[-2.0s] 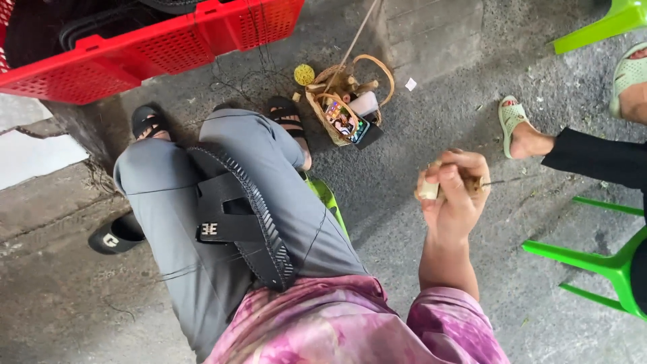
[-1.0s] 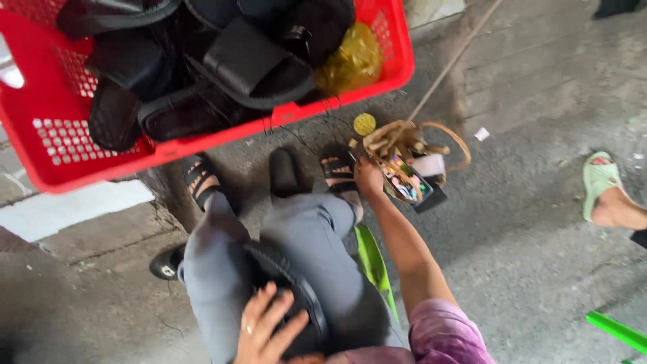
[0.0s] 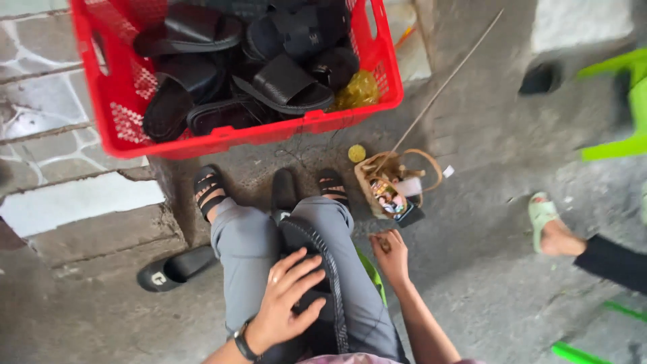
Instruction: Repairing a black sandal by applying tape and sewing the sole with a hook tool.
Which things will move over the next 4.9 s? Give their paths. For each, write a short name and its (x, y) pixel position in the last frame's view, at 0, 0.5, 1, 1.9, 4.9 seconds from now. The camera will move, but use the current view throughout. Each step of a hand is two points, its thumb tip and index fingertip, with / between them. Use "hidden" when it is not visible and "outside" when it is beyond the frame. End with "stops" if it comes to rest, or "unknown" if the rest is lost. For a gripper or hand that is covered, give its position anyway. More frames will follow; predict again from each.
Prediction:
wooden-handled hook tool: hidden (361, 334) outside outside hidden
black slide sandal with white logo: (313, 283) (306, 316) stops
left hand: (324, 300)/(324, 275) outside/(318, 362) outside outside/(304, 363) outside
right hand: (373, 238)/(377, 241) (335, 342)/(333, 334) outside/(349, 362) outside/(331, 361) unknown

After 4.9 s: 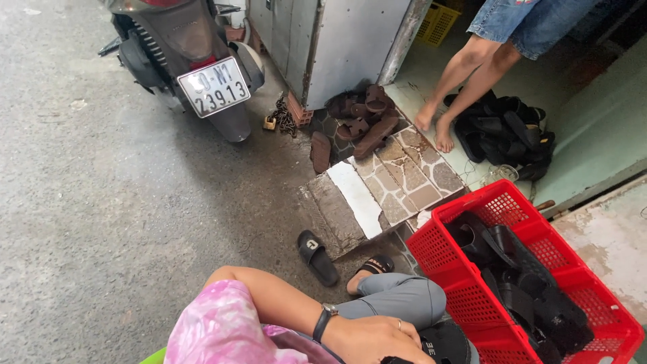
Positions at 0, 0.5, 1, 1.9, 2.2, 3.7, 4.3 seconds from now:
left hand: outside outside/(444, 361) outside outside outside/(421, 363) outside outside

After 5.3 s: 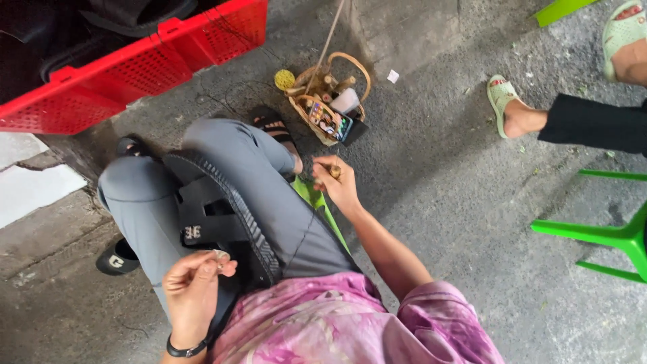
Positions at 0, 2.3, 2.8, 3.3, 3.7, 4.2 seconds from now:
wooden-handled hook tool: (334, 172) (311, 158) stops
blue smartphone: (330, 120) (331, 114) (342, 120) (269, 14) outside outside
black fingerless glove with red cuff: hidden (360, 95) (360, 95) (360, 95) (360, 95) (354, 123)
right hand: (317, 167)/(313, 163) (352, 118)/(351, 115) (369, 123)/(365, 118) (328, 30)/(327, 23) (247, 11)/outside (343, 132)/(345, 127)

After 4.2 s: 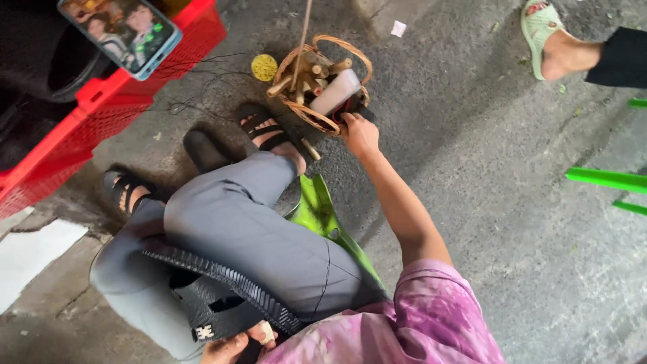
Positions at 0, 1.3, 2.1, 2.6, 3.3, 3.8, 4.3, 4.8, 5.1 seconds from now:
black fingerless glove with red cuff: (352, 111) (342, 354) outside outside (293, 353) (292, 304) (304, 327) outside outside
black slide sandal with white logo: (222, 298) (219, 319) stops
left hand: (240, 338)/(261, 338) outside outside/(278, 356) (293, 314)/(260, 286) (287, 323)/(286, 332) (308, 347)/(312, 348) outside outside outside
right hand: (341, 125)/(342, 117) (383, 353)/(388, 355) (350, 357)/(348, 342) outside outside (294, 316)/(304, 310) (274, 322)/(286, 321) (273, 363)/outside outside

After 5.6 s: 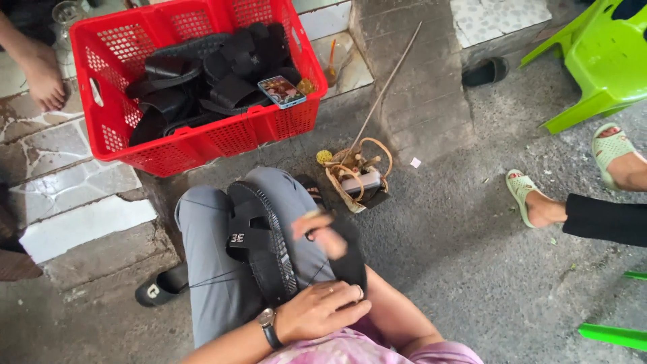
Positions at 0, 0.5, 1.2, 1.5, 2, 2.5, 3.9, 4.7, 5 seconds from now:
black fingerless glove with red cuff: (346, 253) (366, 232) (385, 238) (377, 244) (368, 255) (352, 267) (360, 237) (352, 188) (337, 182)
black slide sandal with white logo: (260, 241) (260, 241) (260, 241) (260, 241) (260, 241) (260, 241) (260, 241) (247, 198) (240, 193)
left hand: (362, 309)/(353, 307) (350, 274)/(342, 275) (303, 212)/(319, 190) (301, 226)/(313, 198) (330, 263)/(324, 224) (313, 272)/(303, 226) (281, 218)/(281, 202) (293, 198)/(302, 195) (278, 187)/(292, 190)
right hand: (308, 240)/(297, 240) (385, 196)/(366, 188) (352, 220)/(351, 207) (346, 223)/(345, 212) (338, 241)/(346, 217) (322, 256)/(320, 244) (342, 227)/(331, 203) (340, 164)/(329, 177) (326, 163)/(317, 180)

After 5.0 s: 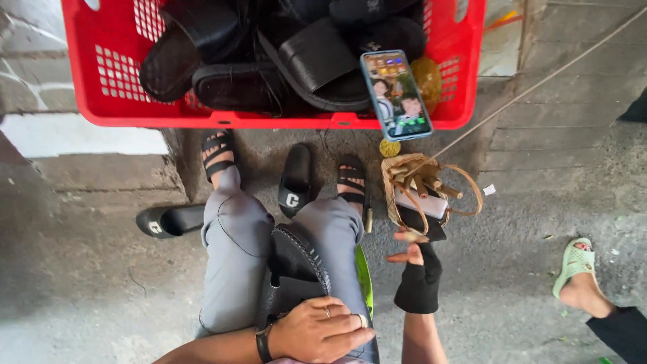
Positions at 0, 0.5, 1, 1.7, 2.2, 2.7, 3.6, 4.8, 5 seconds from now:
black fingerless glove with red cuff: (420, 281) (470, 258) (445, 230) (394, 254) (437, 223) (428, 215) (437, 224) outside outside
white rectangular box: (421, 203) (421, 203) (417, 205) (404, 235) stops
black slide sandal with white logo: (295, 275) (288, 273) (300, 275) (313, 289) (318, 286) (310, 286) (309, 287) outside outside
left hand: (357, 337)/(371, 331) (347, 337)/(363, 334) (369, 321)/(372, 325) (373, 336)/(375, 326) (378, 335)/(382, 329) (371, 328)/(376, 324) (366, 330)/(375, 327) outside outside
right hand: (415, 246)/(391, 251) (453, 237)/(456, 224) (430, 204)/(432, 211) (388, 234)/(401, 233) (421, 210)/(422, 206) (418, 198)/(423, 188) (420, 215)/(421, 199) outside outside

